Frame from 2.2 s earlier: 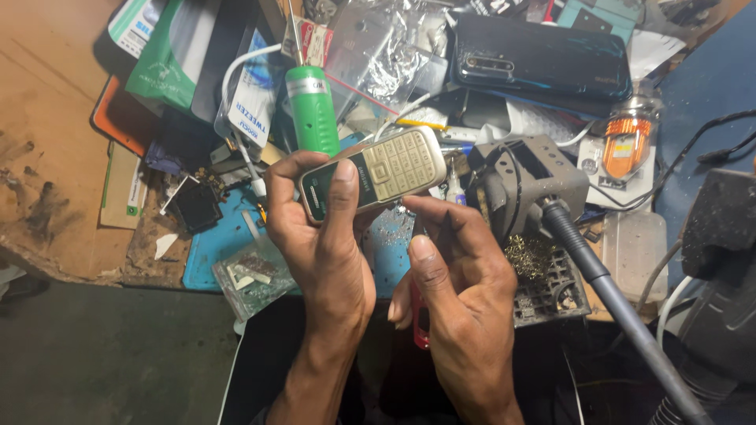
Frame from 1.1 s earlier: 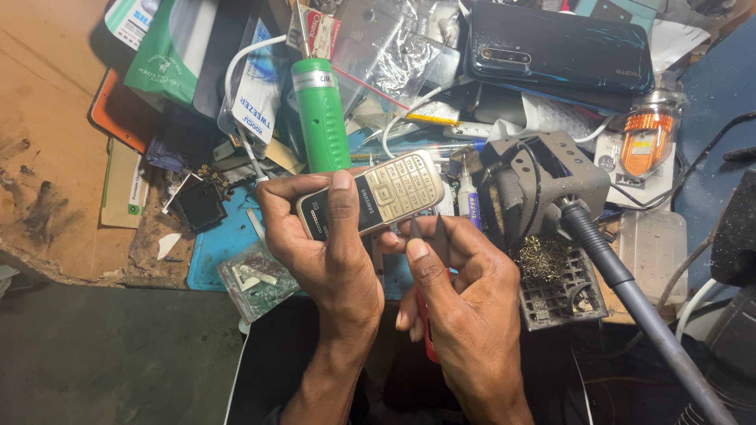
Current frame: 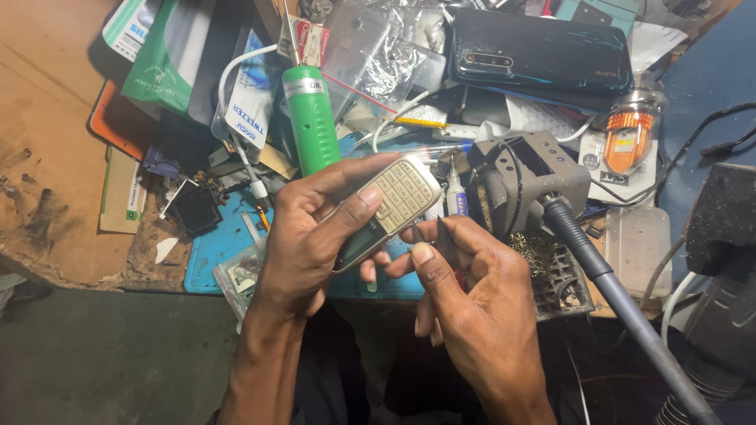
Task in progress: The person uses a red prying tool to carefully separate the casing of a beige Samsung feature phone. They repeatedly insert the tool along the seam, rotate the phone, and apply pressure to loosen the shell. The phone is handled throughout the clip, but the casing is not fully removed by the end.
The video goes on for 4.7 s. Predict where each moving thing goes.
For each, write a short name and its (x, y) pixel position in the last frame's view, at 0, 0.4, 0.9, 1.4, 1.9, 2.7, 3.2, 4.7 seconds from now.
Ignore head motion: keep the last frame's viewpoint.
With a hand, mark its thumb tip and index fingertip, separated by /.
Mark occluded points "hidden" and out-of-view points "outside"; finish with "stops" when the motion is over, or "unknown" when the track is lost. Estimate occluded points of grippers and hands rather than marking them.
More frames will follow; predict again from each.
red-handled metal prying snips: (449, 257) (432, 297) (451, 270) (435, 296) (449, 260) (445, 286) (439, 282) (443, 272)
left hand: (376, 193)/(395, 160) (372, 190)/(393, 157) (381, 201)/(403, 168) (368, 186)/(399, 166) (369, 180)/(392, 154) (378, 185)/(400, 162) (367, 184)/(390, 158) (367, 178)/(387, 152)
right hand: (418, 243)/(409, 232) (415, 241)/(405, 227) (417, 242)/(408, 243) (419, 239)/(408, 253) (416, 242)/(403, 242) (401, 257)/(394, 256) (402, 255)/(391, 246) (404, 250)/(395, 242)

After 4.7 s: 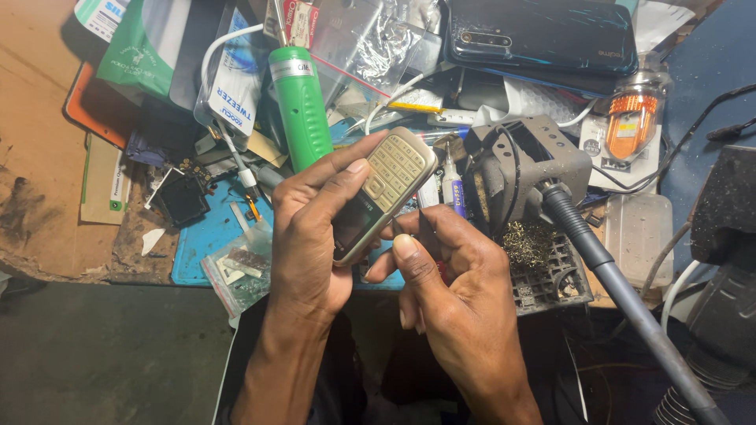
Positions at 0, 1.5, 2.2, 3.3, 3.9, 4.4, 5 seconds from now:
beige Samsung feature phone: (380, 196) (375, 203) (378, 198) (369, 228) (336, 185) (372, 197) (375, 211)
red-handled metal prying snips: (439, 262) (428, 253) hidden (455, 268) (430, 273) (425, 276) (426, 281)
left hand: (361, 164)/(382, 137) (360, 175)/(389, 146) (364, 173)/(393, 145) (327, 155)/(357, 162) (327, 161)/(286, 119) (393, 184)/(373, 126) (384, 184)/(379, 122)
right hand: (400, 239)/(391, 231) (400, 241)/(383, 244) (398, 239)/(379, 232) (400, 231)/(423, 191) (386, 236)/(389, 223) (370, 251)/(371, 201) (395, 233)/(377, 201)

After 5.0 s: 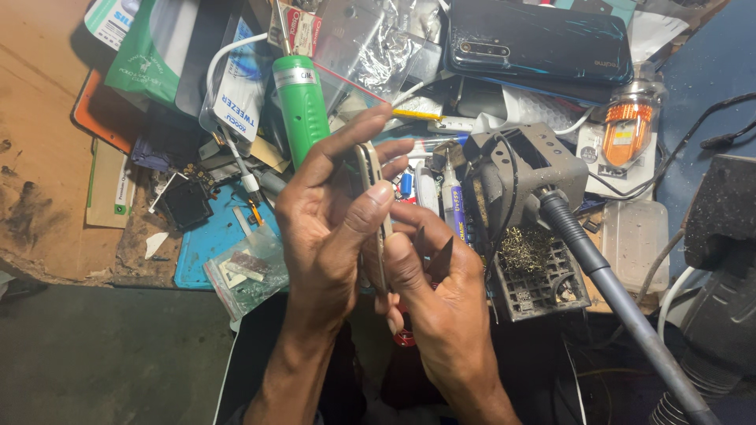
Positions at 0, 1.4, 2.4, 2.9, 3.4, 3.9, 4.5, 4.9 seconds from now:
beige Samsung feature phone: (374, 217) (385, 220) (384, 213) (390, 203) (391, 209) (391, 216) stops
red-handled metal prying snips: (425, 286) (430, 275) (423, 285) hidden hidden hidden (431, 263) (429, 265)
left hand: (383, 190)/(379, 130) (374, 181)/(392, 140) (377, 184)/(385, 130) (380, 167)/(374, 132) (373, 171)/(372, 138) (381, 171)/(369, 140) (381, 169)/(374, 140) (383, 174)/(368, 138)
right hand: (394, 239)/(376, 207) (404, 230)/(376, 215) (380, 240)/(374, 205) (396, 229)/(391, 200) (400, 229)/(394, 211) (401, 227)/(388, 214) (403, 227)/(384, 207) (400, 226)/(387, 213)

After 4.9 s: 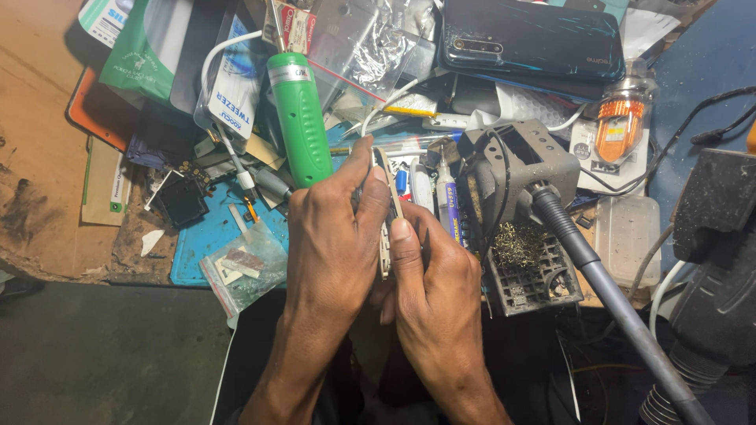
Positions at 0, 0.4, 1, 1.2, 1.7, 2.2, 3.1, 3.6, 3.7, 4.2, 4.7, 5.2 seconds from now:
beige Samsung feature phone: (387, 213) (388, 200) (389, 208) (390, 208) (377, 191) (370, 189) (337, 175) (318, 187) (318, 187) (317, 184) (323, 181) (321, 193)
red-handled metal prying snips: (425, 260) (427, 265) hidden hidden hidden (434, 277) (394, 308) (400, 308) (400, 308) (400, 308) (402, 313) (398, 315)
left hand: (380, 169)/(365, 134) (405, 193)/(370, 134) (395, 193)/(371, 140) (397, 197)/(371, 146) (391, 183)/(359, 111) (392, 218)/(394, 136) (320, 158)/(305, 115) (298, 162)/(287, 129) (299, 160)/(287, 126) (300, 157)/(286, 119) (312, 154)/(296, 114) (308, 158)/(295, 130)
right hand: (397, 220)/(384, 208) (404, 228)/(391, 210) (396, 230)/(384, 215) (397, 232)/(386, 208) (403, 216)/(381, 204) (414, 216)/(423, 182) (397, 227)/(407, 229) (382, 251)/(371, 250) (386, 254)/(365, 246) (377, 254)/(363, 245) (378, 255)/(368, 256) (373, 258)/(361, 257)

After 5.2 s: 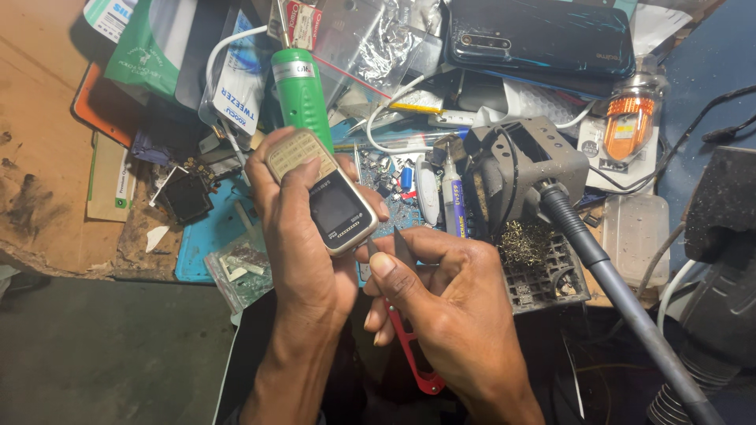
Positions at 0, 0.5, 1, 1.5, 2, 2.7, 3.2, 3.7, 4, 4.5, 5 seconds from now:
red-handled metal prying snips: (399, 316) (402, 312) (405, 309) (402, 300) (410, 290) (424, 282) (430, 285) (430, 287) (431, 287) (414, 272) (432, 273)
left hand: (308, 157)/(295, 128) (302, 163)/(293, 136) (319, 163)/(313, 127) (315, 162)/(313, 129) (294, 152)/(289, 114) (306, 152)/(300, 112) (309, 150)/(296, 108) (317, 155)/(303, 111) (319, 157)/(304, 116) (307, 159)/(311, 125) (298, 149)/(311, 112)
right hand: (375, 258)/(362, 257) (376, 257)/(361, 259) (380, 259)/(366, 264) (376, 253)/(366, 255) (370, 265)/(360, 249) (378, 258)/(362, 251) (385, 260)/(369, 250) (392, 260)/(382, 248) (392, 258)/(377, 251) (378, 252)/(368, 259) (383, 251)/(363, 247)

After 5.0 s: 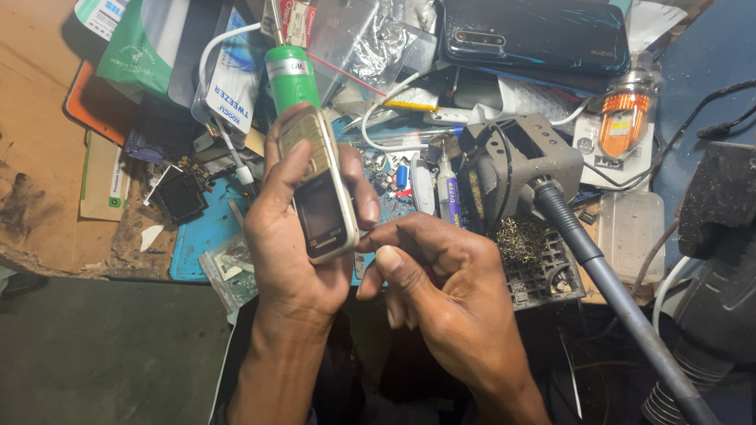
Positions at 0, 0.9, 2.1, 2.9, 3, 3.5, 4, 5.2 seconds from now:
beige Samsung feature phone: (319, 184) (352, 206) (357, 205) (327, 183) (330, 184) (333, 182) (345, 175) (340, 184)
red-handled metal prying snips: (430, 272) (439, 295) (422, 286) (433, 280) (435, 280) (439, 278) (447, 276) (431, 260)
left hand: (296, 147)/(309, 110) (356, 171)/(373, 114) (362, 172)/(381, 122) (309, 151)/(306, 119) (312, 148)/(308, 116) (317, 149)/(306, 119) (334, 144)/(311, 109) (324, 150)/(313, 116)
right hand: (381, 250)/(361, 246) (387, 281)/(373, 282) (370, 272)/(363, 235) (384, 257)/(372, 250) (385, 255)/(373, 246) (394, 254)/(385, 238) (404, 242)/(403, 243) (388, 245)/(404, 242)

